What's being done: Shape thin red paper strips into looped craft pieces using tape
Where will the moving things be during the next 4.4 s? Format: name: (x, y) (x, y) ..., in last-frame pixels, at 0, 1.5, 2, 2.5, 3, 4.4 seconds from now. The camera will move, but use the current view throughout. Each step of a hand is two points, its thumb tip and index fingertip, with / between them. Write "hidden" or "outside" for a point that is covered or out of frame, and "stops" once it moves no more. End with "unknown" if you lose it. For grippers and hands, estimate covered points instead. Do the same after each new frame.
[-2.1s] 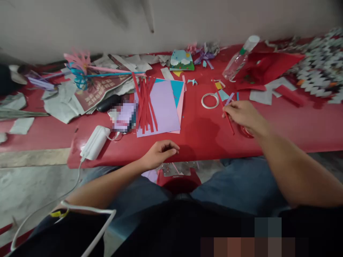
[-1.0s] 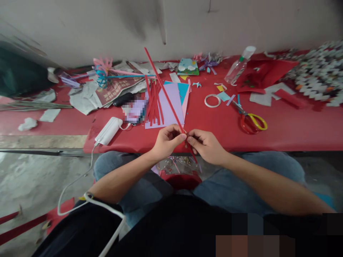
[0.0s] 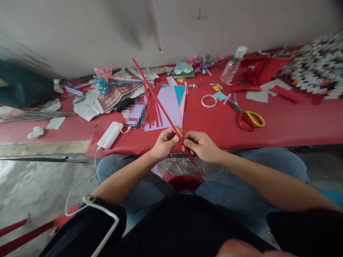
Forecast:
long thin red paper stick: (165, 111) (174, 115) (179, 126) (180, 117) (181, 121) (173, 116)
left hand: (180, 137)/(181, 138) (183, 134)/(181, 136) (184, 134)/(181, 137) (185, 136)/(184, 138) (185, 137)/(184, 140) (174, 121)/(176, 125)
right hand: (181, 140)/(185, 147) (179, 144)/(180, 145) (180, 145)/(181, 146) (178, 143)/(183, 147) (177, 144)/(182, 148) (175, 108)/(179, 97)

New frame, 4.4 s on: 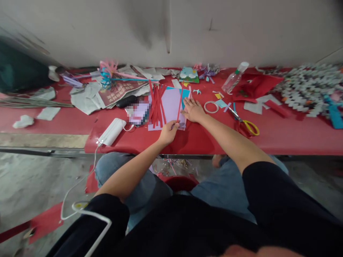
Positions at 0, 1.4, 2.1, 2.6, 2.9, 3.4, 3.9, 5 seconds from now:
small pink paper scrap: (190, 91) (190, 91) (190, 91) (192, 100) (189, 119) (195, 134) hidden hidden
left hand: (178, 123)/(180, 127) (178, 122)/(179, 126) (178, 123)/(180, 125) (178, 123)/(180, 125) (178, 122)/(179, 126) (177, 123)/(178, 126) (176, 121)/(178, 124) (180, 128)/(172, 132)
right hand: (179, 110)/(183, 100) (176, 104)/(181, 95) (190, 104)/(195, 97) (189, 118)/(191, 106) (191, 140)/(192, 122) (191, 141)/(190, 124) (177, 153)/(177, 137) (217, 143)/(217, 138)

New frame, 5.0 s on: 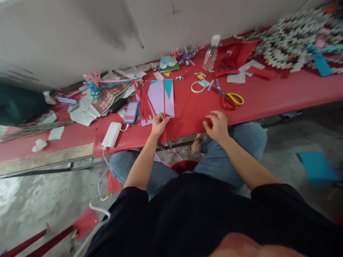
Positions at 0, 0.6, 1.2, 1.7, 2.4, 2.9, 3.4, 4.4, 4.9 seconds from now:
long thin red paper stick: (165, 112) (166, 110) (169, 110) (174, 95) (174, 103) (175, 106) (176, 107) (173, 104) (173, 104)
red and yellow scissors: (227, 97) (234, 97) (241, 97) stops
left hand: (169, 117)/(163, 122) (168, 115)/(169, 121) (169, 117)/(170, 123) (169, 98)/(171, 102) (168, 88)/(169, 89) (169, 88)/(169, 91) (170, 87)/(170, 92) (165, 89)/(165, 91) (166, 90)/(165, 89)

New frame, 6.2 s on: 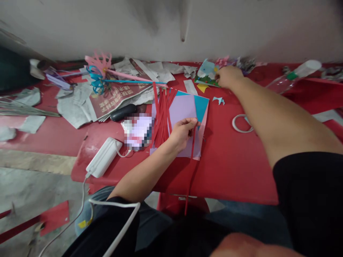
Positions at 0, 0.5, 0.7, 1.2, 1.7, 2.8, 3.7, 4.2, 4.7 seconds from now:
long thin red paper stick: (191, 166) (194, 165) (206, 167) (213, 163) stops
tiny blue bead: hidden hidden (221, 120) (228, 137) (228, 135) hidden (221, 138) stops
left hand: (199, 118)/(196, 122) (206, 120)/(201, 121) (217, 137)/(211, 133) (223, 143)/(213, 139) (226, 145)/(213, 139) (220, 132)/(209, 135) (224, 146)/(213, 140) stops
right hand: (213, 69)/(216, 75) (225, 80)/(226, 87) (222, 122)/(220, 122) (227, 141)/(231, 139) (227, 137)/(222, 133) (224, 142)/(222, 139) (218, 140)/(224, 133) (220, 139)/(226, 131) (212, 146)/(229, 132)

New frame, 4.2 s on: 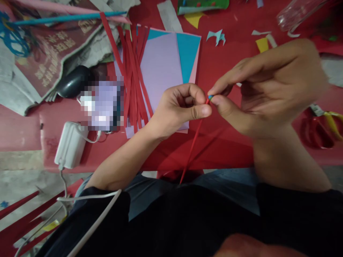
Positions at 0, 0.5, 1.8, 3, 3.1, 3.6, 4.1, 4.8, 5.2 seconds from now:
long thin red paper stick: (194, 141) (194, 142) (195, 141) (194, 142) (194, 142) (198, 142) (193, 145) (182, 149) (176, 152)
tiny blue bead: (210, 97) (209, 97) (208, 96) (202, 92) (202, 94) (202, 95) (208, 101) hidden hidden
left hand: (213, 113)/(199, 107) (215, 113)/(198, 106) (212, 104)/(198, 102) (208, 98)/(194, 100) (208, 98)/(194, 100) (210, 98)/(201, 101) (213, 102)/(204, 106) (210, 100)/(206, 99) (209, 93)/(201, 97)
right hand: (207, 102)/(219, 84) (195, 116)/(224, 85) (204, 105)/(206, 97) (212, 108)/(216, 71) (212, 108)/(207, 84) (208, 107)/(204, 94) (207, 104)/(210, 101) (222, 67)/(221, 61) (222, 64)/(230, 41)

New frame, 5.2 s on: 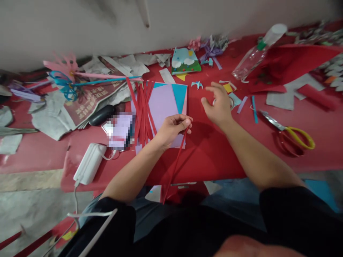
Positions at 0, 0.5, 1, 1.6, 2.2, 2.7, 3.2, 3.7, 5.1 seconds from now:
long thin red paper stick: (176, 161) (177, 161) (173, 159) (171, 157) (183, 157) (185, 154) stops
left hand: (193, 118)/(191, 121) (190, 115)/(189, 119) (189, 112)/(185, 118) (184, 109)/(184, 114) (199, 128)/(200, 126) (201, 128)/(199, 128) (201, 129)/(200, 128) (200, 127)/(197, 126) (201, 127)/(196, 127)
right hand: (203, 100)/(205, 88) (185, 62)/(186, 63) unknown

